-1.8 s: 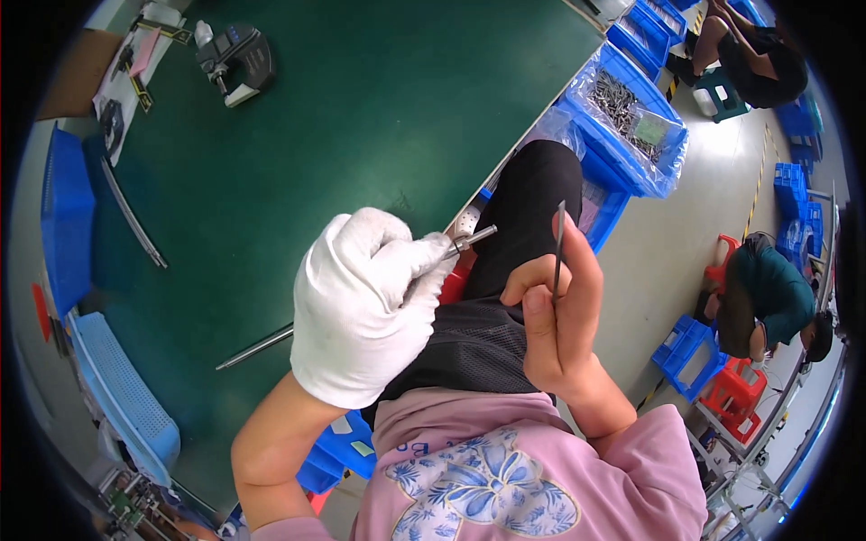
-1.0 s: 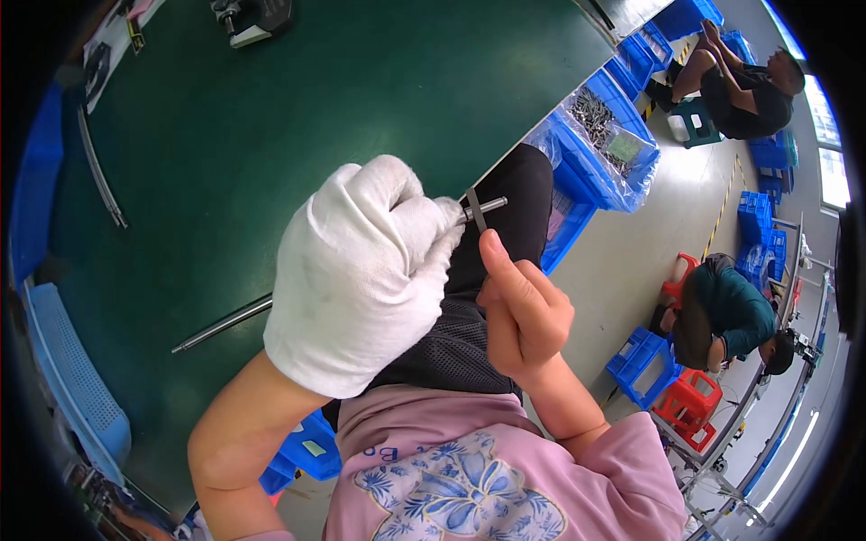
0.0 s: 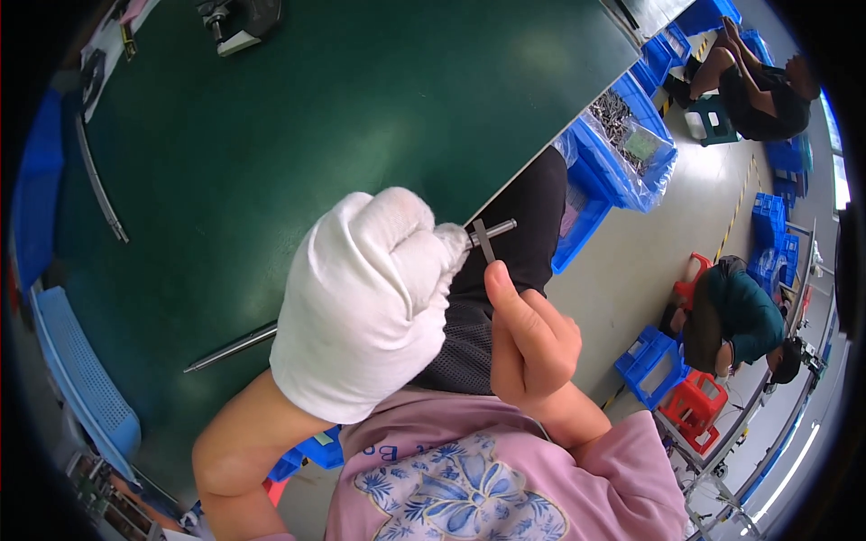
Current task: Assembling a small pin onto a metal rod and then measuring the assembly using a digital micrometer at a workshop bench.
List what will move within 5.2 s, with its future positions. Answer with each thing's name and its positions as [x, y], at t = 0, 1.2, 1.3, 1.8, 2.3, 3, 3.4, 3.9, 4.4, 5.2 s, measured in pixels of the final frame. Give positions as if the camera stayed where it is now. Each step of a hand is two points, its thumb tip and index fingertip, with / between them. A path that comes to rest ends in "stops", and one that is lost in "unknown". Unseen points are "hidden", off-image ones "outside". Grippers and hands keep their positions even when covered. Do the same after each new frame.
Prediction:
thin flat metal file: [498, 281] [500, 285] [489, 254] [491, 259] [483, 253] [484, 246] [497, 275] [494, 268] [487, 263] [481, 252]
left hand: [435, 258]/[442, 258] [445, 252]/[441, 260] [442, 248]/[439, 258] [437, 254]/[442, 253] [437, 244]/[436, 257] [434, 254]/[442, 253] [440, 247]/[441, 255] [434, 254]/[440, 255] [431, 250]/[440, 251] [434, 245]/[448, 233]
right hand: [499, 311]/[490, 256] [500, 307]/[491, 258] [496, 298]/[485, 245] [499, 295]/[487, 251] [495, 306]/[485, 257] [503, 302]/[487, 246] [504, 312]/[489, 256] [501, 310]/[486, 254] [501, 303]/[487, 255] [486, 295]/[480, 248]

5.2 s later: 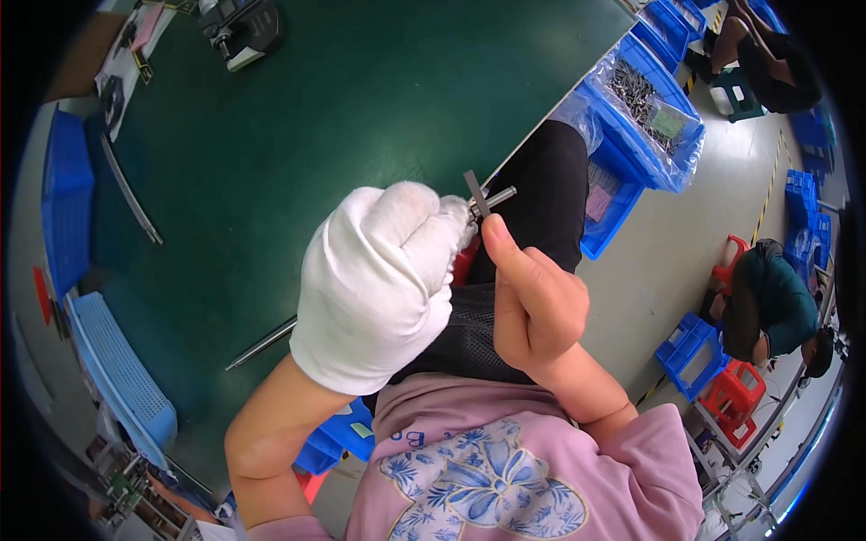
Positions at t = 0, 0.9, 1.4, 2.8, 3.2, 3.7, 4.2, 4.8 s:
thin flat metal file: [495, 234] [498, 239] [496, 234] [505, 255] [489, 221] [491, 224] [490, 221] [501, 250]
right hand: [506, 277]/[491, 228] [504, 268]/[482, 218] [499, 260]/[481, 214] [501, 269]/[487, 226] [498, 261]/[481, 214] [500, 262]/[485, 216] [503, 267]/[481, 220] [501, 271]/[485, 224]

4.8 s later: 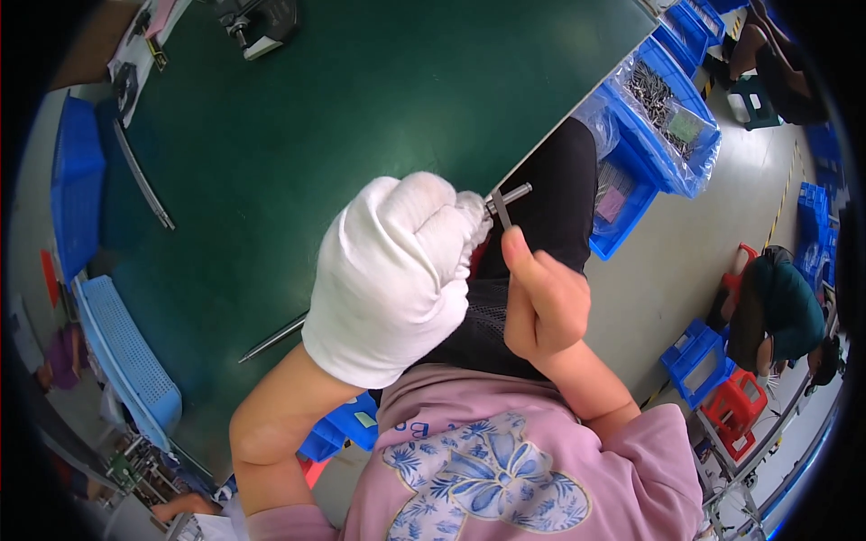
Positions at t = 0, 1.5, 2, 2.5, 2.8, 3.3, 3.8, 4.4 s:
long steel rod: [384, 273] [394, 253] [385, 265] [372, 240] [371, 244] [366, 268] [367, 272] [375, 285]
thin flat metal file: [516, 249] [549, 168] [537, 160] [533, 150] [534, 152] [567, 228] [519, 252] [519, 247]
left hand: [466, 220]/[462, 224] [461, 218]/[466, 209] [472, 205]/[450, 225] [411, 160]/[408, 166] [434, 186]/[422, 180] [443, 236]/[453, 217] [453, 238]/[463, 220] [456, 241]/[467, 231]
right hand: [514, 269]/[501, 222] [525, 182]/[515, 191] [505, 178]/[503, 190] [499, 166]/[497, 183] [504, 174]/[498, 182] [555, 240]/[550, 183] [527, 278]/[508, 232] [526, 270]/[506, 225]

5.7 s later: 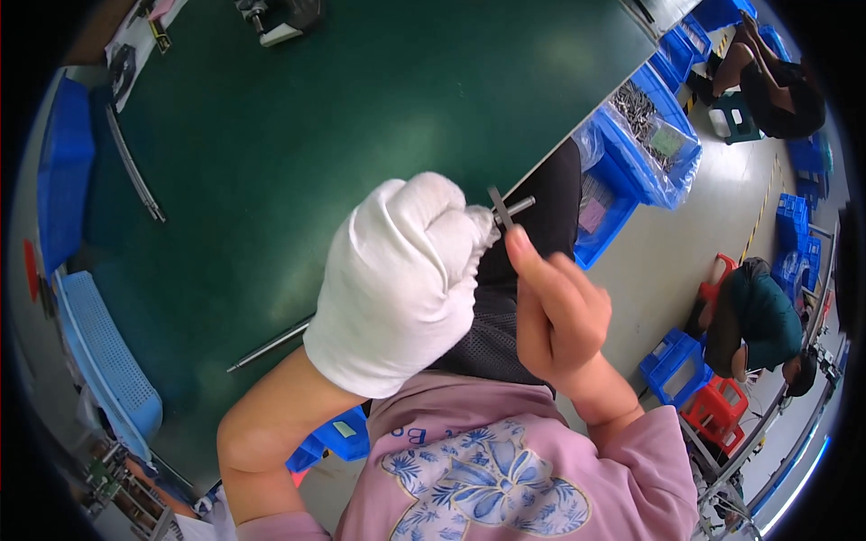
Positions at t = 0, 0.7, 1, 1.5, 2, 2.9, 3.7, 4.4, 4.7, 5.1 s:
long steel rod: [380, 284] [380, 281] [385, 282] [384, 283] [382, 282] [383, 285] [368, 297] [361, 287] stops
thin flat metal file: [521, 248] [523, 263] [521, 253] [518, 252] [513, 244] [504, 250] [503, 248] [492, 217] stops
left hand: [465, 240]/[470, 234] [463, 241]/[473, 236] [460, 240]/[468, 232] [461, 241]/[463, 238] [461, 235]/[461, 236] [454, 238]/[461, 236] [461, 238]/[467, 235] [464, 223]/[462, 226] stops
right hand: [528, 280]/[510, 228] [526, 283]/[511, 235] [525, 276]/[507, 228] [521, 277]/[506, 228] [521, 276]/[507, 225] [504, 273]/[494, 231] [499, 256]/[491, 232] [495, 232]/[484, 210] [498, 237]/[490, 215] [496, 227]/[485, 204]

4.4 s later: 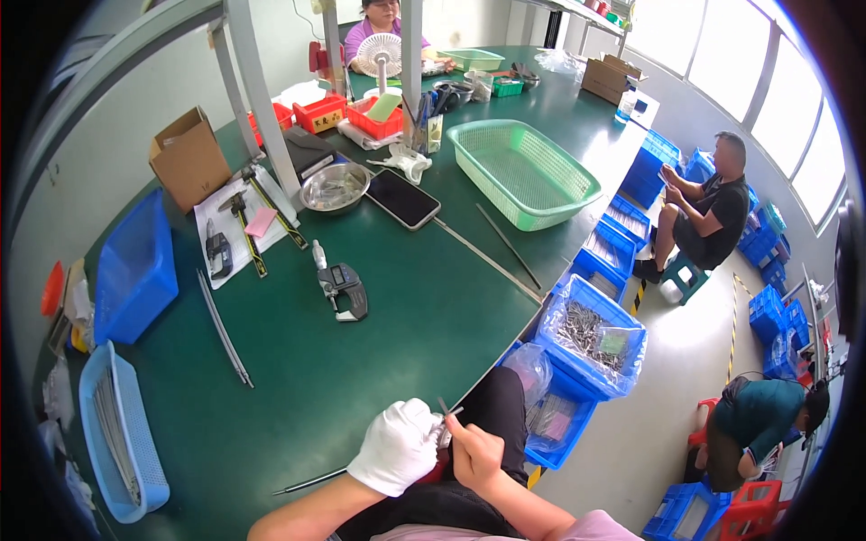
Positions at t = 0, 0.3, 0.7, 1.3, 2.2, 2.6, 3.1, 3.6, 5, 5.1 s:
thin flat metal file: [455, 426] [457, 431] [458, 428] [450, 423] [458, 434] [454, 424] [452, 421] [458, 425] [433, 337] [427, 337]
right hand: [458, 436]/[448, 421] [460, 439]/[452, 424] [458, 433]/[449, 418] [455, 438]/[447, 419] [458, 436]/[451, 418] [455, 436]/[449, 418] [455, 434]/[448, 416] [456, 432]/[451, 416] [462, 346]/[467, 338] [464, 362]/[470, 365]

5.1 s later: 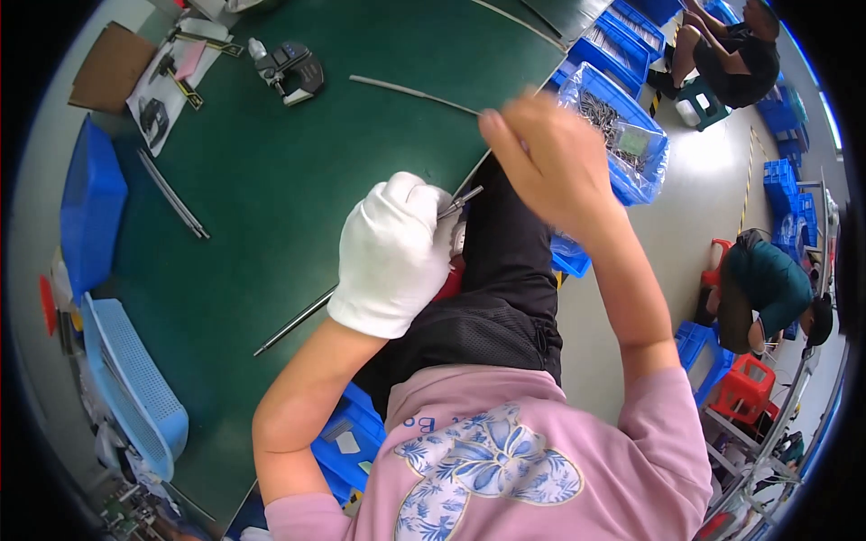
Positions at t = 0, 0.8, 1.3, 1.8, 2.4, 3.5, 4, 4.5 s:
long steel rod: [367, 269] [371, 273] [312, 344] [300, 356] [275, 341] [246, 332] [296, 332] [299, 337]
digital micrometer: [288, 70] [288, 70] [288, 70] [288, 70] [288, 70] [315, 52] [491, 274] [488, 284]
left hand: [443, 215]/[439, 209] [355, 217]/[352, 225] [353, 322]/[379, 287] [331, 349]/[353, 319] [297, 319]/[319, 303] [287, 303]/[310, 299] [333, 314]/[369, 324] [345, 320]/[376, 332]
right hand: [479, 126]/[486, 134] [488, 220]/[491, 253] [476, 265]/[477, 316] [445, 282]/[453, 331] [413, 247]/[418, 300] [302, 25]/[309, 53] [554, 219]/[445, 252] [545, 166]/[443, 280]

